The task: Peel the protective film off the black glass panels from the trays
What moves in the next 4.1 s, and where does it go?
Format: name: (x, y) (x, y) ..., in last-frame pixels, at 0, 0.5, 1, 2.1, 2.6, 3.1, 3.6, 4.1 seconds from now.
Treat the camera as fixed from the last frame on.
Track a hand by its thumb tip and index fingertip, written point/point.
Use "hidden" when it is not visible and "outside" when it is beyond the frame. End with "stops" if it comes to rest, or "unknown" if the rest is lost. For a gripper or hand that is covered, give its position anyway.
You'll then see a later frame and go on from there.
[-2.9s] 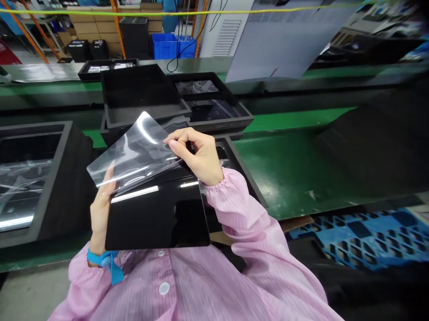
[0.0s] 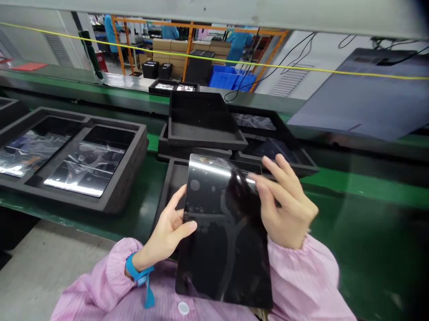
black glass panel with film: (225, 232) (233, 240) (226, 241) (226, 223) (233, 228) (227, 222) (249, 243) (250, 239)
left hand: (199, 222)/(187, 183) (201, 233)/(190, 182) (200, 224)/(194, 182) (187, 183)/(188, 170) (196, 194)/(189, 167) (204, 213)/(195, 179) (214, 268)/(198, 188) (216, 268)/(198, 187)

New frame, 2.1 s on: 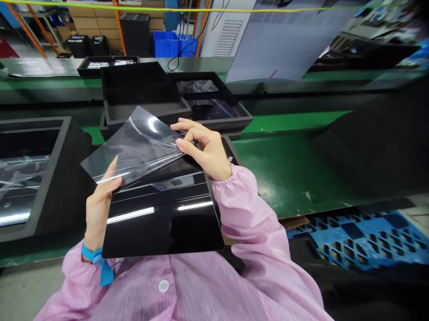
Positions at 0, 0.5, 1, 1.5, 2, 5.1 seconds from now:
black glass panel with film: (161, 201) (180, 198) (178, 195) (189, 210) (189, 207) (12, 186)
left hand: (122, 175)/(119, 160) (130, 183)/(123, 156) (141, 199)/(133, 167) (144, 252)/(128, 177) (144, 252)/(130, 175) unknown
right hand: (175, 142)/(188, 153) (181, 151)/(192, 162) (191, 136)/(188, 134) (234, 174)/(242, 189) (231, 167)/(246, 184) unknown

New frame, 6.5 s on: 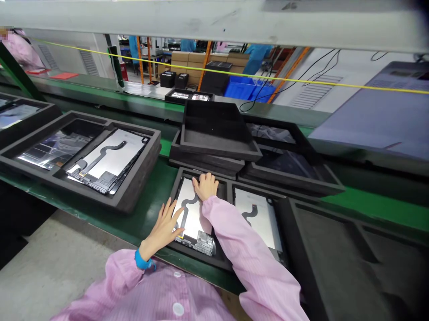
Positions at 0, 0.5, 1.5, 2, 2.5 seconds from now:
black glass panel with film: (194, 215) (195, 213) (222, 234) (249, 259) (238, 255)
left hand: (181, 229)/(185, 210) (180, 218)/(180, 204) (202, 221)/(185, 189) (218, 254)/(200, 195) (215, 245)/(199, 193)
right hand: (194, 179)/(200, 180) (193, 175)/(198, 178) (261, 202)/(250, 196) outside unknown

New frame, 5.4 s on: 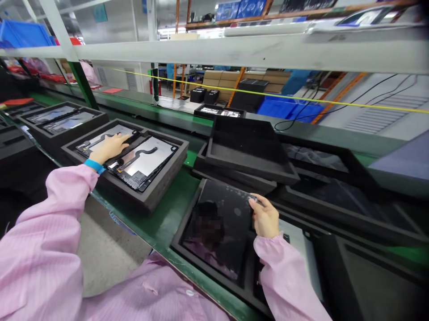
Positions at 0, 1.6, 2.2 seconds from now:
black glass panel with film: (106, 141) (137, 145) (137, 145)
black glass panel with film: (106, 141) (137, 145) (137, 145)
black glass panel with film: (218, 227) (257, 270) (238, 258)
left hand: (138, 144)/(139, 136) (235, 253)/(227, 194) (228, 240)/(229, 194)

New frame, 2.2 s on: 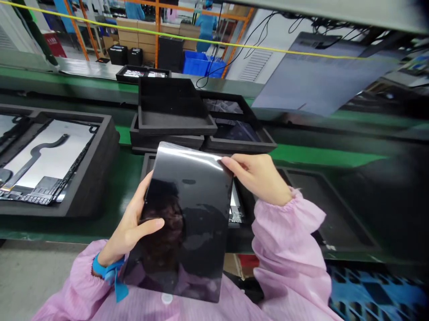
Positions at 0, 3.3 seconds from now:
right hand: (223, 157)/(231, 173) (230, 249)/(204, 241)

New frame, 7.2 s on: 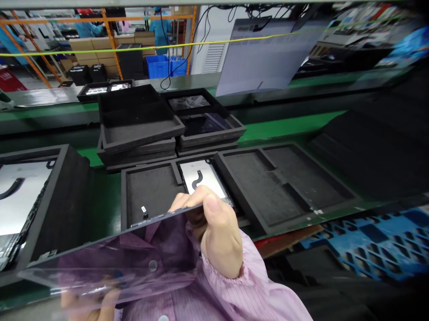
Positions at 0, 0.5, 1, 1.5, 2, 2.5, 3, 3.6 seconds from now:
black glass panel with film: (127, 267) (126, 269) (137, 263) (148, 247) (144, 228) (145, 236) (150, 220) (129, 214)
right hand: (206, 193)/(187, 222) (177, 219)/(187, 226) (177, 207)/(175, 192) (189, 286)/(165, 320) (146, 220)/(164, 223) (161, 182)/(173, 197) (163, 183)/(169, 190) (158, 216)/(148, 219)

